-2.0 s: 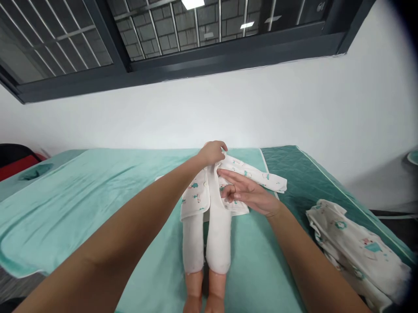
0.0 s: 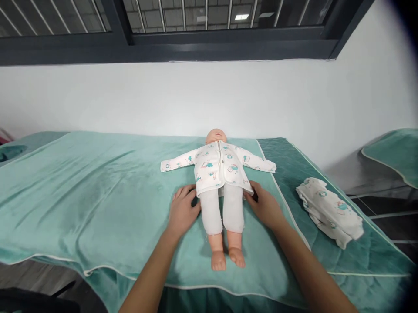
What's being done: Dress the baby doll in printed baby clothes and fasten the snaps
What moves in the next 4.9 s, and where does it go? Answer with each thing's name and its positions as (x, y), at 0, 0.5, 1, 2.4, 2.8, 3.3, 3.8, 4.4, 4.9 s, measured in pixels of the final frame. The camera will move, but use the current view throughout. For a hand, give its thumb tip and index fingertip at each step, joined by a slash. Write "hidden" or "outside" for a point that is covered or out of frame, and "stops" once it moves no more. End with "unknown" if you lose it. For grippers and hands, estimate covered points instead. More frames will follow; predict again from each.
baby doll: (220, 182) (220, 182) (220, 182) (222, 170) stops
printed baby shirt: (219, 166) (219, 166) (219, 166) (222, 157) stops
left hand: (199, 200)/(201, 197) (193, 201)/(194, 205) (192, 200)/(193, 204) (197, 151)/(202, 150) (195, 152)/(199, 151) (181, 155)/(176, 154) (172, 151)/(170, 150) (166, 150)/(167, 151) (168, 157)/(161, 150)
right hand: (245, 192)/(244, 183) (254, 195)/(247, 181) (254, 196)/(243, 183) (246, 154)/(241, 151) (249, 155)/(247, 152) (256, 157)/(258, 155) (266, 156)/(266, 153) (276, 160)/(282, 155) (244, 159)/(249, 148)

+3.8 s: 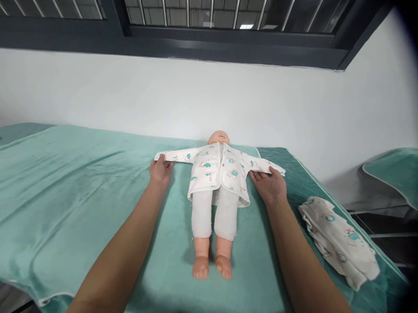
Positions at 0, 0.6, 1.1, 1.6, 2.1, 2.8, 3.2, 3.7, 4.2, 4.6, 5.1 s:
printed baby shirt: (219, 169) (219, 168) (219, 169) (217, 169) (218, 169) (218, 166) (242, 173) (247, 179) (247, 180) (250, 182) (251, 185)
printed baby pants: (340, 239) (340, 239) (340, 239) (340, 239) (340, 239) (340, 239) (340, 239) (340, 239) (340, 239) (340, 239) (326, 226)
left hand: (164, 155)/(162, 155) (157, 154)/(159, 155) (159, 162)/(151, 154) (190, 164)/(193, 159) (193, 167)/(196, 162) (197, 186)/(199, 184) (169, 172)/(168, 173) (163, 179)/(156, 177) (162, 186)/(153, 177) (167, 186)/(169, 178) (185, 198)/(192, 199)
right hand: (267, 169)/(267, 165) (278, 173)/(285, 168) (243, 171)/(250, 159) (222, 151)/(222, 145) (236, 159)/(235, 149) (241, 197)/(235, 190) (268, 185)/(265, 187) (270, 188)/(268, 191) (289, 191)/(286, 203) (295, 212)/(290, 215) (328, 240)/(338, 222)

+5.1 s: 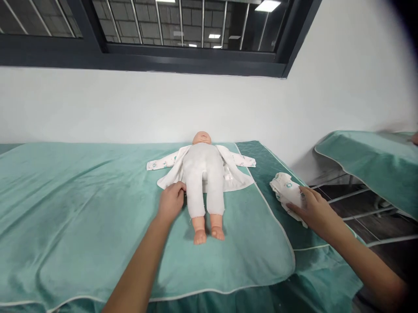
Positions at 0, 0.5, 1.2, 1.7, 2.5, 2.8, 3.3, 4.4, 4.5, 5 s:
printed baby pants: (289, 193) (293, 196) (295, 191) (254, 163) hidden hidden (206, 286) (210, 248) (216, 243) (212, 243)
left hand: (180, 191)/(187, 192) (211, 243)/(211, 219) (221, 244)/(223, 222) (195, 212)/(194, 196) unknown
right hand: (290, 202)/(296, 188) (312, 217)/(298, 200) (301, 166)/(294, 171) unknown

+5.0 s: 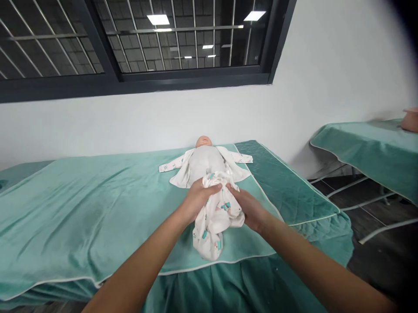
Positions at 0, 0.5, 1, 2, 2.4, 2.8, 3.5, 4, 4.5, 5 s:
printed baby pants: (216, 213) (212, 231) (215, 214) (205, 197) (205, 193) (208, 189) (208, 187) (209, 188) (216, 197) (224, 211)
left hand: (221, 185)/(222, 181) (224, 204)/(222, 203) (220, 196)/(223, 184) (207, 173)/(205, 171) (201, 172)/(200, 175) (202, 173)/(201, 170) (203, 177)/(203, 173) (196, 170)/(200, 175) (202, 184)/(210, 191) (218, 216)/(219, 217)
right hand: (225, 185)/(216, 186) (226, 202)/(222, 204) (233, 188)/(229, 187) (225, 178)/(222, 170) (200, 176)/(201, 177) (206, 166)/(203, 167) (207, 169)/(202, 168) (208, 178)/(200, 176) (209, 187)/(208, 185) (216, 195)/(211, 193)

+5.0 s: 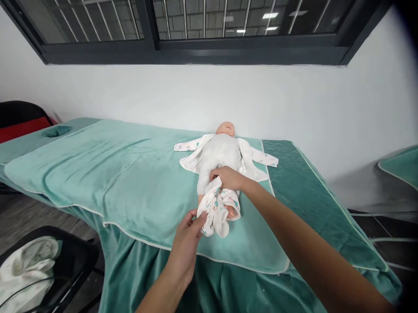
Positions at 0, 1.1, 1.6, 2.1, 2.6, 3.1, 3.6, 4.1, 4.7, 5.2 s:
printed baby pants: (217, 206) (213, 198) (210, 193) (210, 191) (211, 185) (212, 187) (211, 187) (212, 184) (213, 181) (215, 180)
left hand: (206, 209)/(209, 210) (196, 199)/(196, 192) (198, 169)/(199, 166) (197, 179)/(195, 185) (199, 163)/(197, 164) (197, 161)/(201, 160) (199, 164)/(196, 170) (203, 162)/(199, 164) (203, 150)/(202, 152) (204, 150)/(204, 153)
right hand: (216, 187)/(211, 183) (212, 184)/(209, 184) (213, 182)/(210, 182) (212, 177)/(213, 174) (214, 172)/(211, 171) (224, 157)/(224, 156) (222, 175)/(225, 175) (227, 167)/(229, 168) (234, 155)/(234, 157) (233, 149)/(236, 152)

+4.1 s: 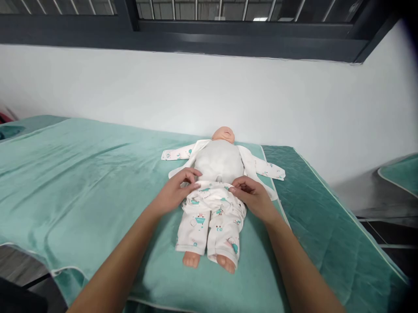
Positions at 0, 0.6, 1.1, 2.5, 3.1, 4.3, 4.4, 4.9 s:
baby doll: (219, 167) (219, 167) (219, 167) (218, 157) (221, 153) stops
printed baby pants: (212, 216) (212, 207) (214, 204) (214, 208) (216, 205) (220, 208) stops
left hand: (199, 183)/(194, 185) (198, 164)/(197, 165) (199, 164)/(199, 166) (197, 168)/(199, 167) (200, 174)/(207, 169) (200, 169)/(206, 162) (200, 174)/(208, 164) (203, 173)/(210, 165)
right hand: (231, 190)/(233, 191) (239, 172)/(238, 174) (237, 163)/(239, 165) (240, 183)/(236, 180) (238, 178)/(235, 170) (238, 174)/(234, 168) (237, 175)/(233, 169) (234, 178)/(230, 168)

